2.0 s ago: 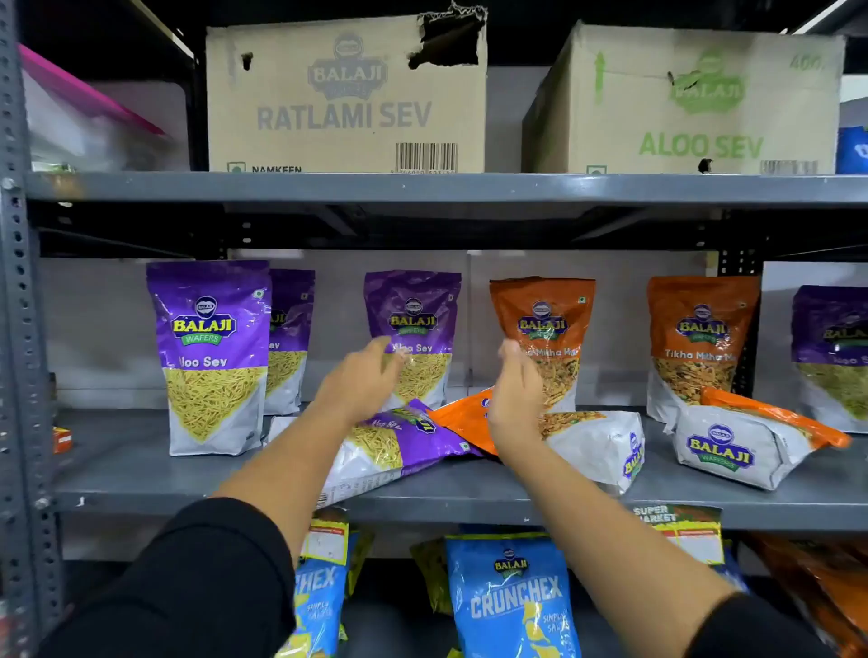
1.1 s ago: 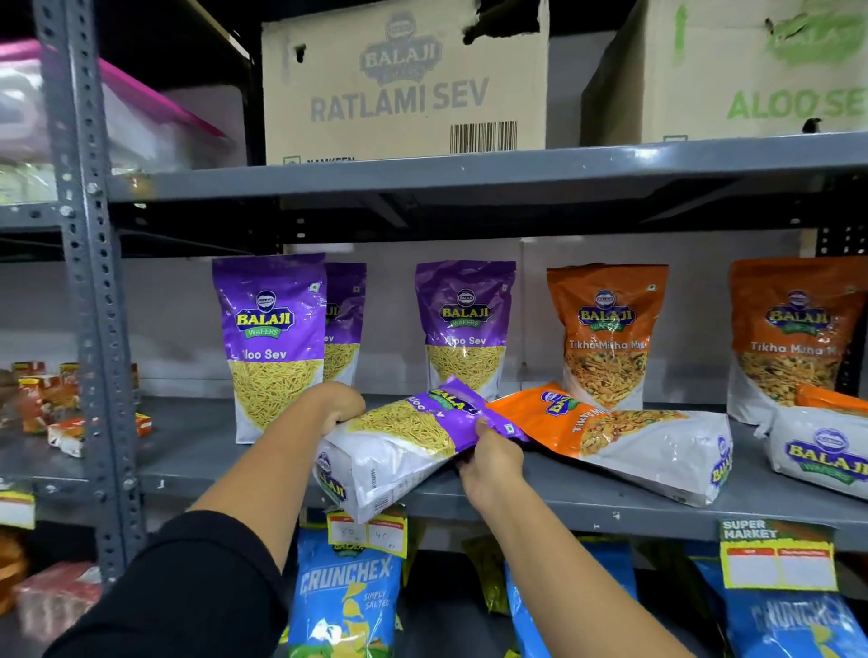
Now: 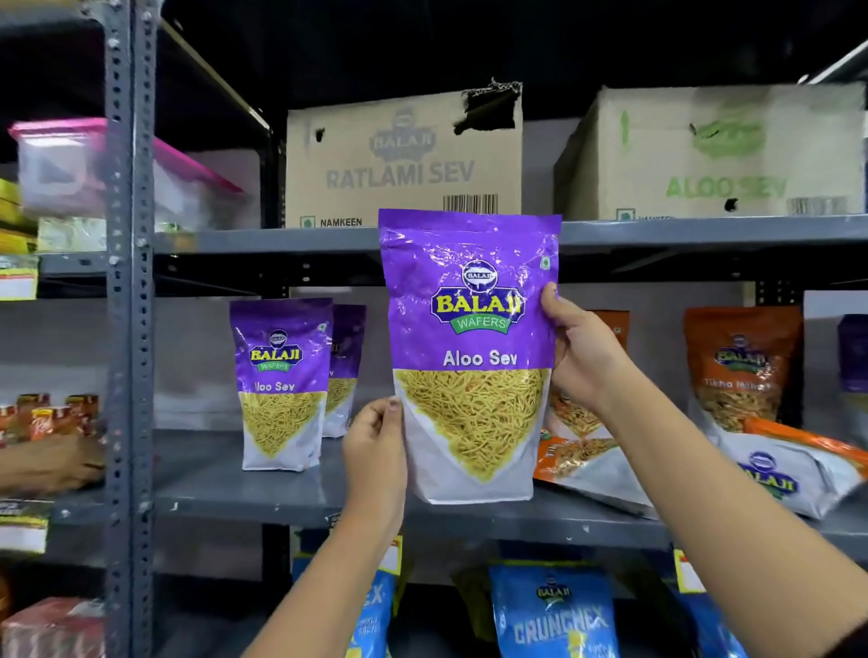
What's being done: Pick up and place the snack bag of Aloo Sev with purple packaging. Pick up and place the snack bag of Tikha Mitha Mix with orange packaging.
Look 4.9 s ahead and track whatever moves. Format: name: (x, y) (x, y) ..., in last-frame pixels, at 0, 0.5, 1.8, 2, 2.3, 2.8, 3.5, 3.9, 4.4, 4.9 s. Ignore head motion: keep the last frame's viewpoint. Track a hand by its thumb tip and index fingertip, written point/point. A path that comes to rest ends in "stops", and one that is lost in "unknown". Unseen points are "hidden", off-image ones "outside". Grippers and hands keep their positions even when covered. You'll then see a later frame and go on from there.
purple Aloo Sev snack bag: (469, 355) (451, 369) (408, 391) stops
orange Tikha Mitha Mix snack bag: (590, 464) (590, 464) (594, 462) (603, 466) (595, 435) (603, 388) (567, 395) stops
orange Tikha Mitha Mix snack bag: (789, 468) (789, 468) (789, 468) (789, 468) (789, 468) (789, 468) (789, 468) (789, 468) (806, 464) (776, 420)
left hand: (391, 401)/(408, 405) (379, 403)/(394, 411) (542, 442)/(548, 445) (546, 453)/(545, 448) (525, 406)/(531, 406) (530, 351)/(534, 368) (502, 376)/(499, 378) (692, 374)/(677, 364) (773, 449)/(780, 457) (732, 397)/(729, 406)
right hand: (538, 291)/(515, 291) (508, 315)/(486, 317) (608, 436)/(609, 441) (625, 439)/(625, 453) (615, 424)/(610, 430) (641, 393)/(632, 403) (614, 408)/(608, 414) (849, 406)/outside (826, 438)/(830, 455) (837, 406)/(816, 406)

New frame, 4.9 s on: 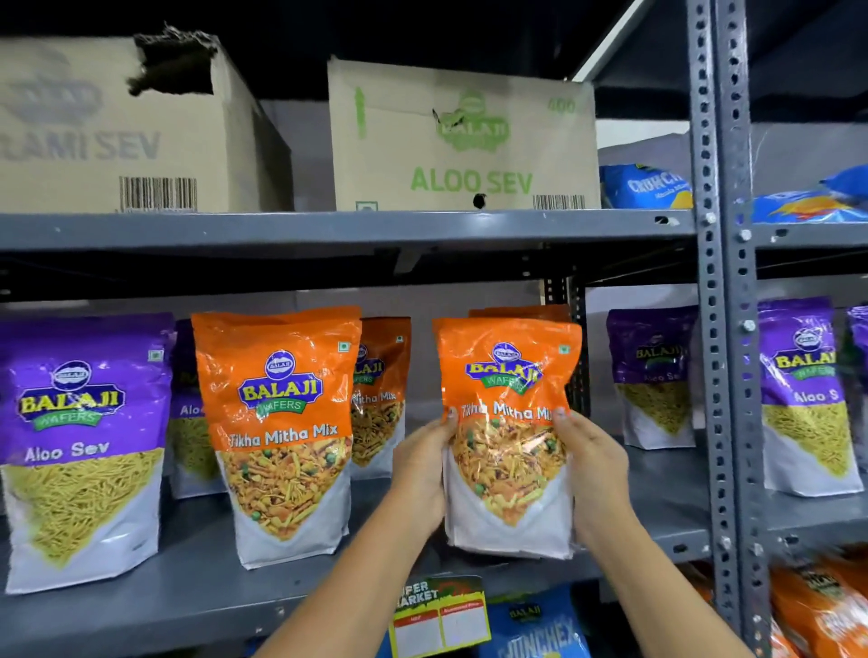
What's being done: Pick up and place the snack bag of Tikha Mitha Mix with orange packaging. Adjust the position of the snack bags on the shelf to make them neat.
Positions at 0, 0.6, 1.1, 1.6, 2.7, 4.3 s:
orange Tikha Mitha Mix snack bag: (282, 437) (282, 437) (282, 437) (282, 437) (282, 437) (357, 424)
orange Tikha Mitha Mix snack bag: (509, 434) (488, 400) (490, 421) (534, 409) (541, 406) (562, 403)
left hand: (465, 414)/(472, 422) (432, 390)/(442, 399) (445, 485)/(459, 457) (503, 487)/(513, 474) (517, 504)/(519, 481) (296, 488)/(319, 485)
right hand: (553, 416)/(540, 416) (542, 380)/(536, 384) (544, 444)/(538, 437) (546, 471)/(572, 424) (577, 442)/(603, 439) (399, 470)/(393, 457)

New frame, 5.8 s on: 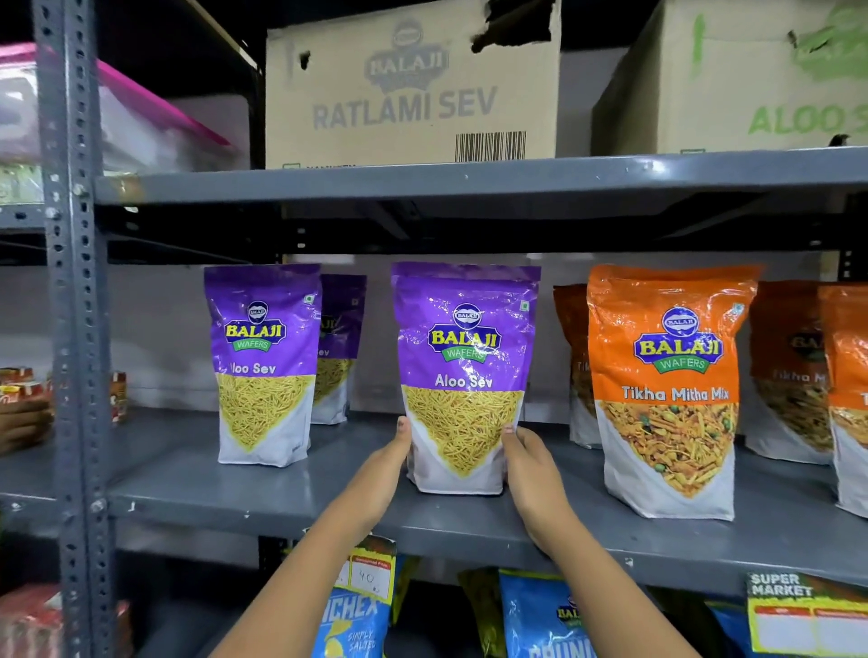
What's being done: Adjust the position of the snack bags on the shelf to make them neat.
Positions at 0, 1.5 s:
left hand: (360, 432)/(389, 442) (472, 447)/(386, 402)
right hand: (508, 426)/(492, 435) (651, 480)/(770, 403)

